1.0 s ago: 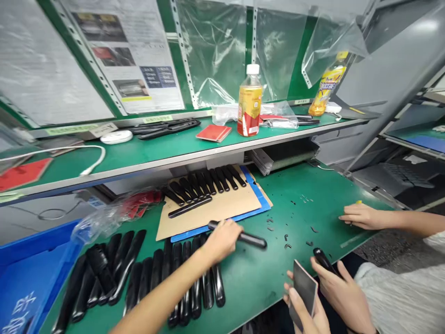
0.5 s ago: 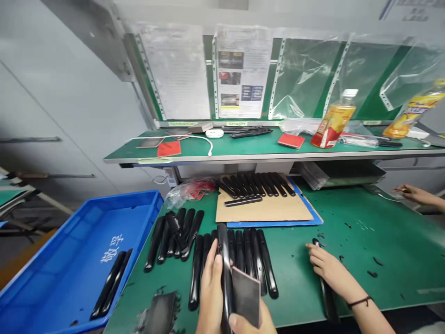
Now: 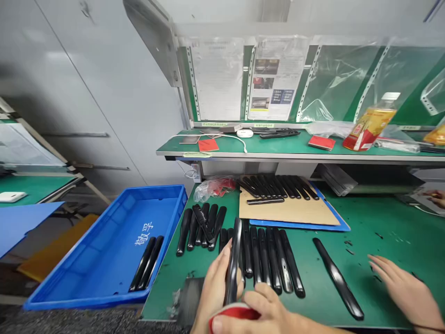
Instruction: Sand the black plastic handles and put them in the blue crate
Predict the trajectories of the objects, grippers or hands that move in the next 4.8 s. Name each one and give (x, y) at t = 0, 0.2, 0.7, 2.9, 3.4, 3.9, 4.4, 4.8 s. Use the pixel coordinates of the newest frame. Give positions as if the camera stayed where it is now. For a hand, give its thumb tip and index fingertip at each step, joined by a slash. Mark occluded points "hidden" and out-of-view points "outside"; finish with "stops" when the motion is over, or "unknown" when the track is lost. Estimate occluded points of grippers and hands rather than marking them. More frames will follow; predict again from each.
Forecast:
red and grey sanding pad: (235, 315) (258, 212) (258, 241) (242, 229) (201, 320) (212, 267) (239, 264) (217, 300)
black plastic handle: (234, 264) (246, 288) (225, 277) (181, 274) (179, 276) (177, 253) (179, 270) (184, 271)
left hand: (231, 250)/(236, 241) (223, 272)/(235, 256) (232, 254)/(229, 239) (169, 241)/(168, 255) (168, 241)/(164, 256) (168, 240)/(164, 252) (170, 238)/(167, 252) (170, 239)/(168, 252)
right hand: (284, 241)/(279, 233) (263, 224)/(252, 210) (257, 268)/(248, 236) (234, 262)/(236, 237) (205, 325)/(205, 301) (223, 268)/(217, 247) (247, 248)/(228, 245) (228, 318)/(220, 266)

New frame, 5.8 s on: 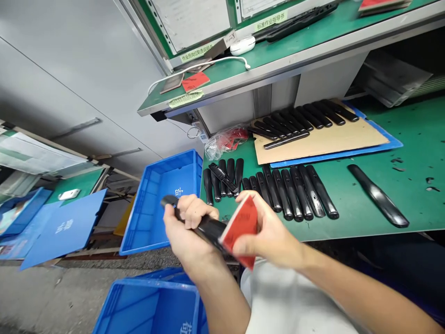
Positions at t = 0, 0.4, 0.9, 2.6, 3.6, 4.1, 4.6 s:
red and grey sanding pad: (241, 231) (270, 209) (289, 242) hidden (301, 186) (228, 271) (257, 162)
black plastic handle: (200, 223) (201, 216) (242, 219) (384, 210) (242, 228) (233, 233) (222, 239)
left hand: (177, 201)/(178, 217) (180, 189)/(186, 196) (223, 181)/(237, 175) (385, 172)/(366, 170) (233, 196)/(241, 186) unknown
right hand: (230, 241)/(241, 204) (272, 206)/(257, 197) (299, 250)/(288, 236) unknown

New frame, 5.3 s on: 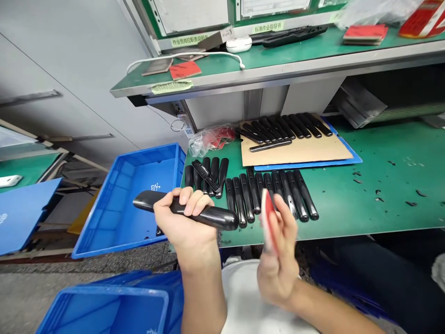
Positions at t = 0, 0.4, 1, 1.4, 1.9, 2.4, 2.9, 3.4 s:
red and grey sanding pad: (269, 224) (266, 223) (259, 222) (247, 205) (275, 236) (314, 233) (334, 232) (353, 203)
black plastic handle: (186, 211) (196, 223) (188, 225) (161, 252) (217, 226) (212, 215) (245, 222) hidden
left hand: (176, 195)/(174, 200) (177, 200)/(176, 211) (174, 200)/(169, 212) (152, 194)/(155, 196) (201, 181)/(213, 192) (197, 185)/(205, 188) (244, 198)/(233, 195) unknown

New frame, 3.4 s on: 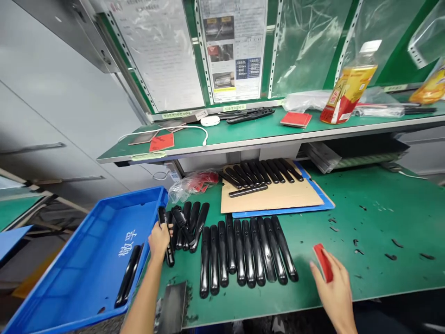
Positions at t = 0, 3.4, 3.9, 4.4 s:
red and grey sanding pad: (323, 263) hidden hidden (195, 253)
black plastic handle: (205, 261) hidden (196, 258) (154, 312)

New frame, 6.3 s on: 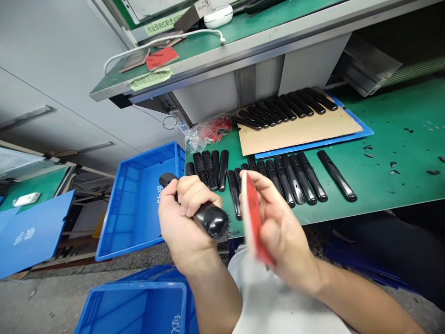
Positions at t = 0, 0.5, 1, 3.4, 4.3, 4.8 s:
red and grey sanding pad: (253, 219) (245, 189) (229, 214) (275, 143) (329, 182) (404, 185)
black plastic handle: (195, 207) (179, 221) (184, 206) (249, 220) (310, 217) (343, 215)
left hand: (180, 181)/(177, 200) (162, 189)/(160, 209) (163, 185)/(160, 206) (243, 209)/(247, 193) unknown
right hand: (253, 221)/(241, 176) (234, 191)/(248, 175) (220, 233)/(233, 183) (269, 168)/(259, 159) (328, 156)/(318, 134) (399, 174)/(397, 174)

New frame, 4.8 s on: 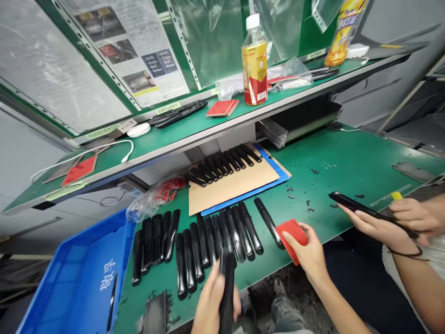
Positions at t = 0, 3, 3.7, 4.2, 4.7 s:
red and grey sanding pad: (292, 238) outside (214, 264) (161, 328) (225, 241)
black plastic handle: (227, 295) outside outside outside outside
left hand: (230, 268)/(232, 253) (151, 294)/(165, 274) (142, 318)/(168, 286) (159, 328)/(178, 320) (100, 328)/(132, 280)
right hand: (282, 231)/(292, 225) outside/(150, 333) (228, 253)/(210, 243) (182, 313)/(182, 269) (224, 235)/(219, 223)

